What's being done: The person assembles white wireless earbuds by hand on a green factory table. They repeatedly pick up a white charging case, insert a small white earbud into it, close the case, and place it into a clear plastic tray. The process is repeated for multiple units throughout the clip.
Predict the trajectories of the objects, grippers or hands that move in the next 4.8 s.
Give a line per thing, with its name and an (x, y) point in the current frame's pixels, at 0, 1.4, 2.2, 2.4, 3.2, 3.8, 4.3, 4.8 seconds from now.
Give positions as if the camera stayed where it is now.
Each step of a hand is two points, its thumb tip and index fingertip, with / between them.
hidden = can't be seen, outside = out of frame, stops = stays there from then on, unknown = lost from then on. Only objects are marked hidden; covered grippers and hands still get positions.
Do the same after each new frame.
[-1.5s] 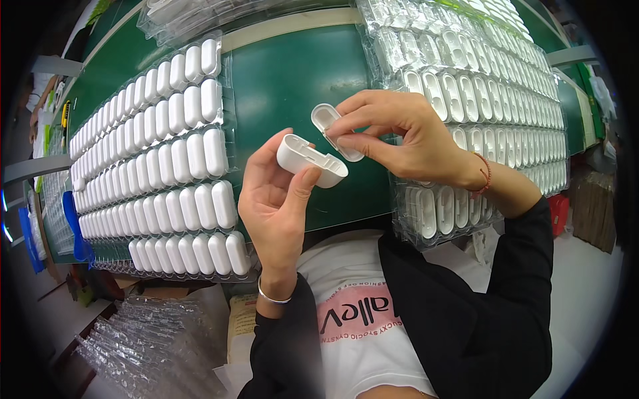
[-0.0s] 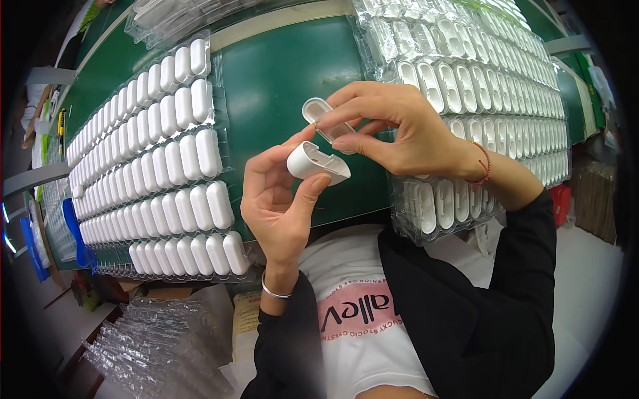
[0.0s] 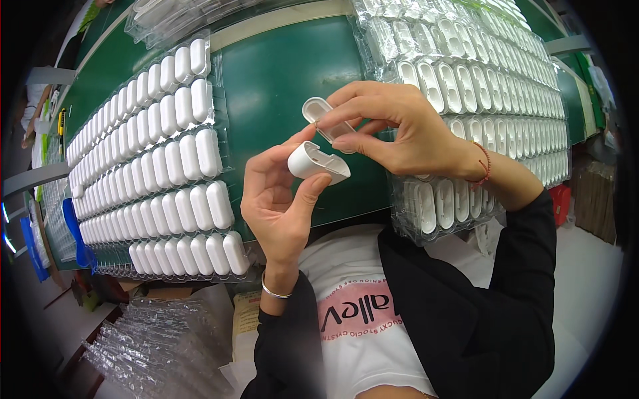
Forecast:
white earbud case body: (318, 165) (326, 168) (328, 164) (333, 173) (324, 162) (304, 155) (297, 173) outside
white earbud case lid: (327, 122) (325, 134) (325, 126) (327, 132) (332, 134) (299, 123) (301, 136) outside
left hand: (324, 174)/(293, 146) (322, 180)/(298, 144) (317, 172)/(298, 138) (329, 187)/(301, 145) (313, 172)/(296, 141) (305, 170)/(276, 146) (305, 188)/(266, 167) (302, 183)/(278, 151)
right hand: (344, 144)/(322, 128) (350, 145)/(334, 143) (344, 152)/(333, 140) (351, 159)/(339, 146) (362, 124)/(331, 112) (337, 151)/(315, 129) (304, 159)/(288, 122) outside

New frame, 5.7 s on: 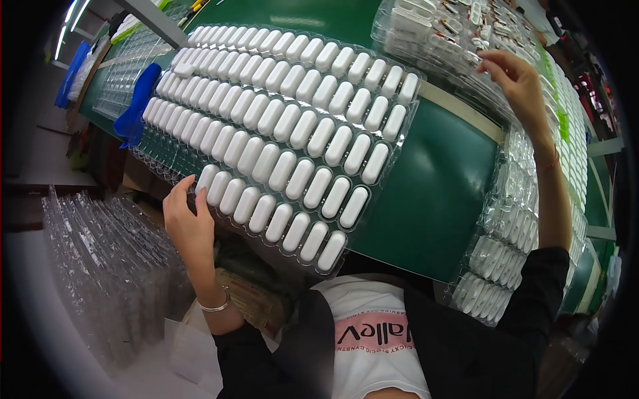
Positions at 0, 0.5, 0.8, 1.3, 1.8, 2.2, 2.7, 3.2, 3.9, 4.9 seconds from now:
white earbud case body: (206, 182) (405, 241) (451, 249) (442, 231) (439, 228) (441, 228) (443, 229) (439, 227) (447, 224) (445, 239)
white earbud case lid: hidden (540, 192) (534, 195) (535, 194) (467, 216) (467, 216) (467, 218) (467, 216) (466, 209) (460, 221)
left hand: (200, 193)/(191, 180) (398, 242)/(399, 218) (444, 256)/(455, 237) (442, 243)/(442, 212) (435, 228)/(434, 205) (440, 234)/(436, 202) (441, 235)/(437, 202) (436, 231)/(434, 201) (448, 231)/(444, 204) (445, 243)/(440, 215)
right hand: (486, 62)/(477, 52) (547, 181)/(544, 186) (537, 191)/(544, 193) (536, 196)/(537, 173) (469, 223)/(469, 193) (464, 232)/(470, 196) (463, 234)/(471, 200) (465, 230)/(470, 199) (462, 225)/(463, 204) (456, 237)/(454, 212)

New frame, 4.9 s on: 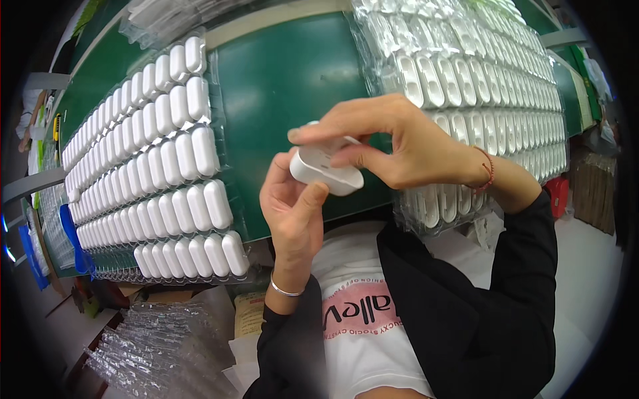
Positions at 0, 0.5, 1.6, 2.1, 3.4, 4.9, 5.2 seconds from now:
white earbud case body: (326, 173) (278, 127) hidden hidden hidden hidden hidden
white earbud case lid: (327, 140) (277, 97) hidden hidden hidden hidden hidden
white earbud case body: (142, 261) (142, 261) (142, 261) (251, 216) (321, 159) stops
white earbud case lid: hidden hidden hidden (460, 31) (352, 121) (343, 127) (345, 132)
left hand: (320, 182)/(304, 148) (289, 151)/(268, 125) (139, 270)/(126, 264) (259, 213)/(225, 204) (312, 169)/(298, 135) (320, 176)/(294, 141) (313, 170)/(297, 140)
right hand: (341, 159)/(299, 140) (311, 120)/(298, 107) outside (458, 19)/(456, 21) (363, 137)/(349, 120) (360, 158)/(347, 139) (359, 148)/(345, 135)

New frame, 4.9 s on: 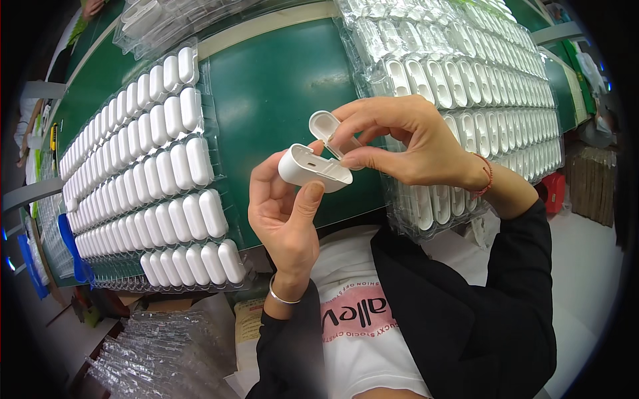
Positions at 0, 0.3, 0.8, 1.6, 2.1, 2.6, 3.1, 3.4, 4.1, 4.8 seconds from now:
white earbud case body: (313, 170) (315, 169) (327, 159) (324, 170) (309, 22) outside outside hidden hidden hidden
white earbud case lid: (332, 134) (334, 139) (333, 128) (330, 138) outside outside outside hidden hidden hidden
white earbud case body: (149, 270) (149, 270) (149, 270) (149, 270) (149, 270) (149, 270) (149, 270) (138, 270) (312, 202) (289, 203)
left hand: (312, 182)/(286, 149) (305, 176)/(289, 148) (329, 168)/(307, 140) (327, 183)/(301, 160) (323, 170)/(307, 147) (340, 175)/(339, 161) (140, 282)/(131, 275) (140, 276)/(123, 271) (309, 216)/(281, 184) (290, 219)/(257, 186)
right hand: (350, 163)/(337, 145) (349, 153)/(335, 142) (347, 151)/(343, 144) (360, 147)/(340, 129) (341, 29)/(328, 20) outside outside (423, 8)/(414, 1) (405, 87)/(397, 52) (425, 85)/(406, 56)

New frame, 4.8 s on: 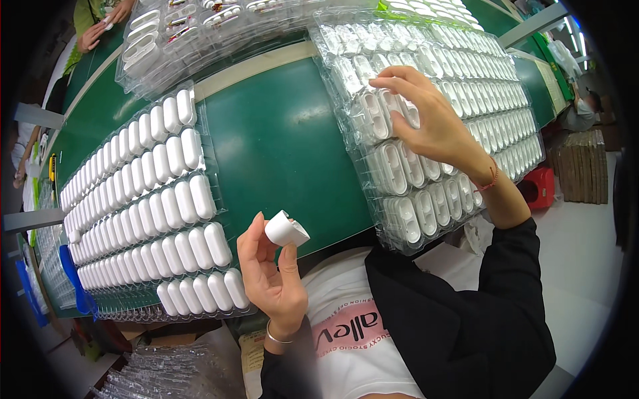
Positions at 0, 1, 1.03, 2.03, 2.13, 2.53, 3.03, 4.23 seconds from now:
white earbud case body: (287, 230) (310, 211) (310, 210) (287, 200) (288, 200) (293, 197) (285, 198) (304, 201)
white earbud case lid: (374, 116) (377, 117) (377, 117) (306, 167) (306, 167) (307, 166) (303, 166) (306, 173)
left hand: (289, 244)/(257, 216) (305, 227)/(282, 195) (306, 225)/(283, 194) (288, 210)/(266, 187) (292, 210)/(267, 189) (295, 208)/(270, 186) (284, 207)/(263, 183) (299, 215)/(284, 179)
right hand: (398, 111)/(378, 87) (392, 119)/(392, 115) (392, 121)/(392, 116) (323, 183)/(300, 161) (323, 184)/(301, 163) (322, 182)/(301, 165) (319, 181)/(300, 166) (328, 179)/(312, 178)

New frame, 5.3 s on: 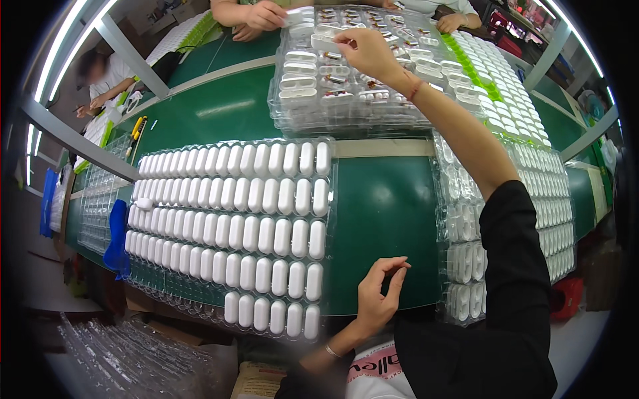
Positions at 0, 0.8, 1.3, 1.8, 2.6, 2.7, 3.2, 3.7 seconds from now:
white earbud case body: (326, 43) (296, 55) (296, 55) (296, 55) hidden hidden hidden hidden
white earbud case lid: (329, 32) (297, 48) (297, 48) (297, 48) hidden hidden hidden hidden
white earbud case body: (232, 307) (232, 307) (232, 307) (232, 307) (232, 307) (232, 307) (303, 297) (387, 290)
left hand: (402, 271)/(404, 259) (414, 301)/(421, 297) outside (468, 391)/(480, 380) (254, 326)/(248, 319) (227, 314)/(220, 303) (308, 304)/(287, 291) (388, 296)/(382, 277)
right hand: (341, 47)/(335, 44) (385, 193)/(368, 191) (425, 270)/(413, 266) (411, 284)/(396, 283) (423, 259)/(405, 258) (428, 249)/(413, 246) (482, 191)/(479, 189) (462, 223)/(470, 222)

